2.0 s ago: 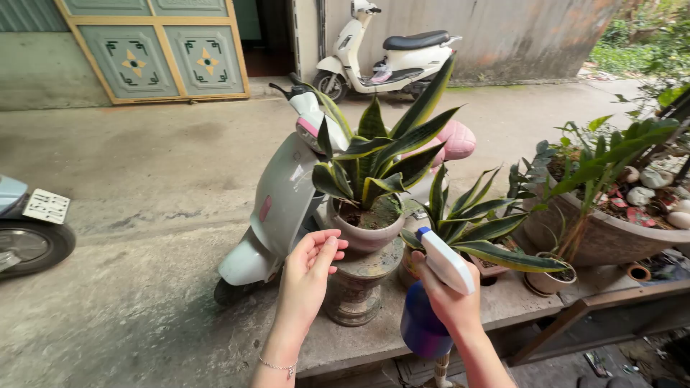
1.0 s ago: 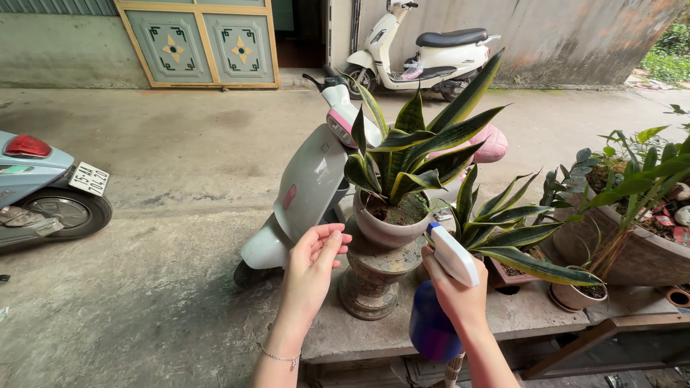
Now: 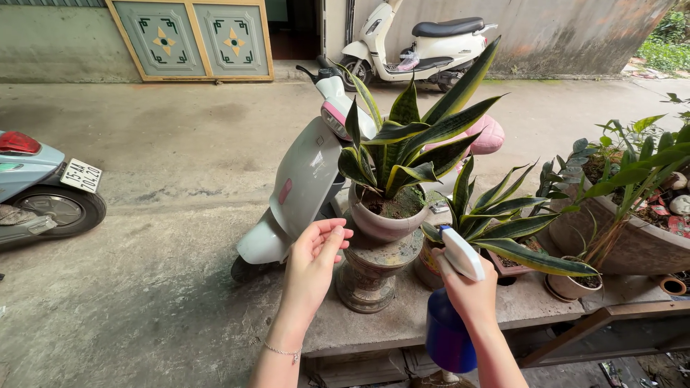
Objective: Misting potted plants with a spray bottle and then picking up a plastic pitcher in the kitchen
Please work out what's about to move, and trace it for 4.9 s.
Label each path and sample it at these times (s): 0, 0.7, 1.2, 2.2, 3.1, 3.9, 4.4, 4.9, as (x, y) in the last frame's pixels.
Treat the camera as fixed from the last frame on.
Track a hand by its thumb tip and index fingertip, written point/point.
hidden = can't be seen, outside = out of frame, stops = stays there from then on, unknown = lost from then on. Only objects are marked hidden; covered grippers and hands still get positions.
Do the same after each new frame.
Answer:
blue spray bottle with white head: (454, 308) (452, 309) (455, 311) (439, 311) (483, 304) (489, 301) (503, 290) (507, 292)
left hand: (340, 230)/(347, 224) (346, 232)/(352, 227) (349, 233)/(355, 227) (351, 243)/(356, 237) (362, 244)/(365, 234) (391, 240)/(390, 230) (417, 249)/(415, 241) (429, 262)/(423, 253)
right hand: (435, 254)/(439, 258) (437, 253)/(447, 276) (442, 254)/(447, 262) (431, 264)/(436, 268) (458, 247)/(465, 257) (463, 248)/(471, 266) (476, 246)/(501, 265) (482, 246)/(496, 262)

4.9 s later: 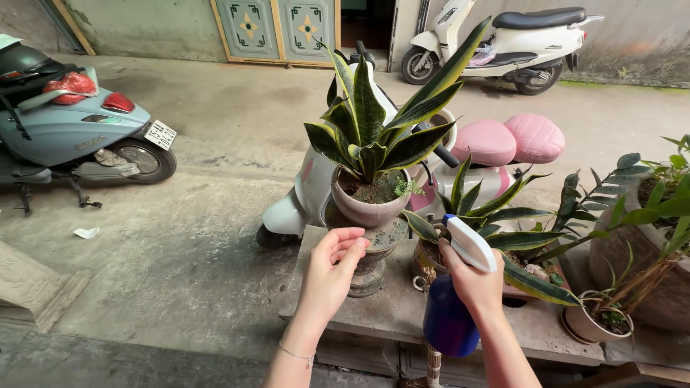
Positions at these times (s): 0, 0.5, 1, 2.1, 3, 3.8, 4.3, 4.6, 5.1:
blue spray bottle with white head: (456, 295) (459, 298) (450, 281) (446, 275) (457, 277) (470, 284) (468, 292) (462, 296) (465, 286)
left hand: (362, 242)/(365, 234) (372, 248)/(375, 238) (359, 242)/(361, 231) (362, 237)/(366, 227) (365, 238)/(369, 230) (376, 240)/(379, 232) (378, 241)/(380, 232) (374, 242)/(377, 234) (372, 239)/(375, 232)
right hand: (442, 244)/(453, 264) (444, 250)/(460, 273) (440, 236)/(448, 256) (429, 231)/(441, 249) (448, 231)/(466, 256) (462, 232)/(463, 237) (453, 242)/(456, 247) (454, 253)/(472, 270) (460, 239)/(463, 259)

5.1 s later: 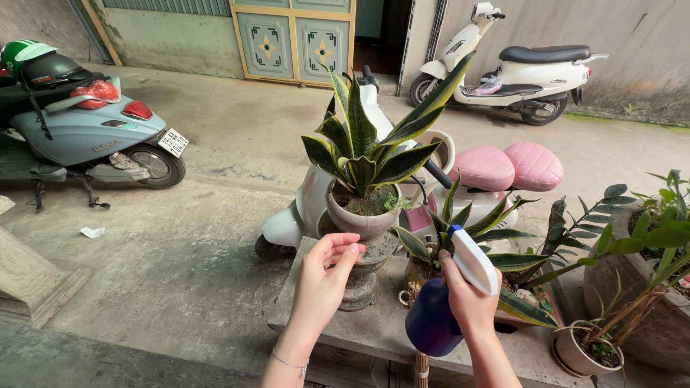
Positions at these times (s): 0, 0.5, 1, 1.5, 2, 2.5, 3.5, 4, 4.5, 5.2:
blue spray bottle with white head: (445, 301) (442, 279) (441, 268) (436, 257) (432, 249) (427, 254) (440, 259) (448, 269) (458, 263) (463, 263)
left hand: (356, 247)/(360, 240) (354, 229)/(359, 223) (353, 226)/(358, 219) (352, 226)/(356, 219) (352, 226)/(356, 219) (353, 227)/(357, 220) (353, 230)/(357, 225) (359, 232)/(363, 225) (362, 221)/(366, 212) (383, 217)/(387, 209)
right hand: (443, 254)/(446, 274) (439, 236)/(455, 260) (435, 225)/(443, 240) (429, 206)/(444, 232) (423, 197)/(429, 219) (413, 211)/(421, 227) (430, 210)/(436, 222) (439, 218)/(453, 241) (462, 211)/(474, 236) (468, 207)/(471, 224)

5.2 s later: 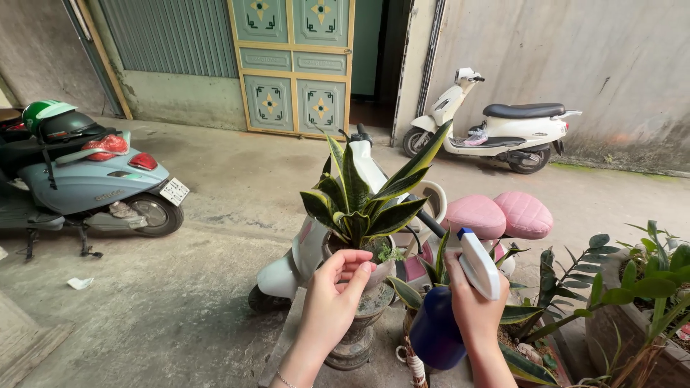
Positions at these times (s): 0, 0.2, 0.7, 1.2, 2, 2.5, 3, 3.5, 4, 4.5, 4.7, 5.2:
blue spray bottle with white head: (447, 310) (456, 296) (470, 271) (452, 291) (466, 250) (477, 177) (465, 201) (459, 200) (442, 207) (398, 200) (411, 198) (402, 198)
left hand: (369, 265)/(373, 259) (376, 256)/(382, 249) (408, 229)/(415, 224) (389, 237)/(395, 229) (344, 227)/(350, 219) (302, 164)/(308, 157) (289, 143)/(296, 138) (273, 142)/(282, 141) (278, 153)/(286, 152) (291, 158)/(300, 156) (280, 162)/(290, 157) (275, 162)/(284, 159)
right hand: (448, 256)/(452, 272) (458, 238)/(463, 248) (475, 213)/(479, 238) (437, 236)/(439, 245) (407, 202)/(412, 194) (403, 163)/(415, 165) (390, 168)/(406, 171) (391, 171)/(393, 175) (388, 179)/(389, 180) (359, 157)/(365, 159) (374, 154)/(380, 158) (364, 152)/(369, 157)

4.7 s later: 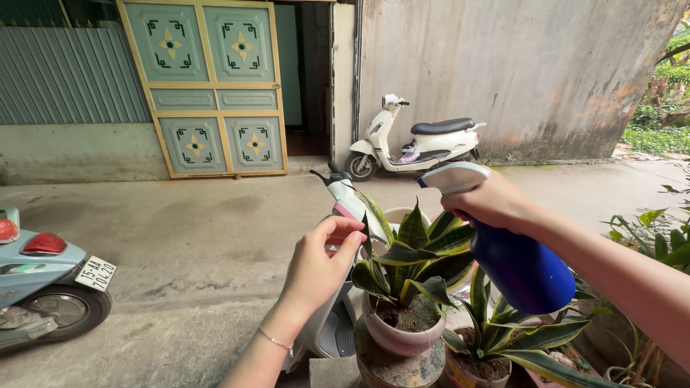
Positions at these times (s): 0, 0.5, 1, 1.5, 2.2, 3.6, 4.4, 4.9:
blue spray bottle with white head: (512, 250) (498, 250) (495, 250) (500, 254) (497, 255) (508, 273) (519, 349) (532, 367)
left hand: (357, 236)/(363, 228) (350, 238)/(357, 230) (349, 241)/(355, 233) (347, 242)/(354, 234) (345, 243)/(352, 235) (385, 231)/(388, 220) (441, 322)/(436, 309) (457, 323)/(452, 312)
right hand: (447, 206)/(456, 209) (433, 205)/(440, 209) (434, 209)/(437, 208) (422, 202)/(438, 212) (415, 183)/(437, 215) (438, 200)/(457, 235) (491, 289)/(482, 305) (506, 317)/(504, 336)

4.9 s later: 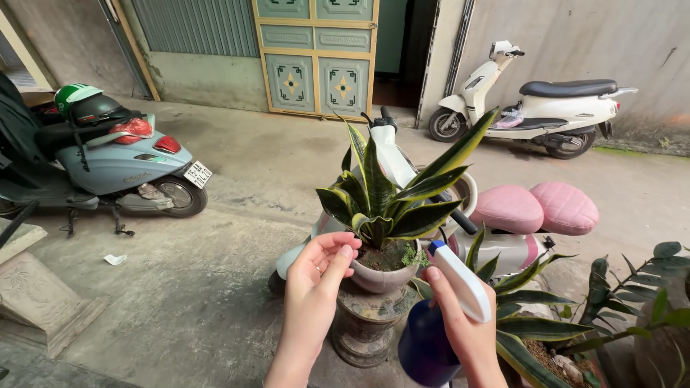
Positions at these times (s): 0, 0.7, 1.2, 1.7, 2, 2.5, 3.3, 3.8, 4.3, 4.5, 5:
blue spray bottle with white head: (438, 323) (443, 335) (446, 344) (451, 344) (455, 344) (455, 363) (450, 372) (454, 375) (454, 378) (456, 381) (466, 386)
left hand: (349, 250)/(354, 241) (341, 255)/(346, 244) (329, 252)/(334, 243) (339, 247)/(343, 237) (336, 247)/(341, 237) (336, 256)/(342, 248) (359, 266)/(364, 258) (359, 267)/(364, 259) (360, 267)/(365, 259) (365, 268)/(369, 260) (371, 269)/(375, 261)
right hand: (430, 271)/(427, 289) (446, 272)/(441, 278) (442, 276)/(442, 305) (445, 283)/(445, 315) (439, 278)/(435, 292) (443, 296)/(439, 305) (445, 309)/(445, 336) (443, 312)/(449, 342) (451, 310)/(448, 330) (455, 312)/(458, 345) (469, 321)/(468, 357)

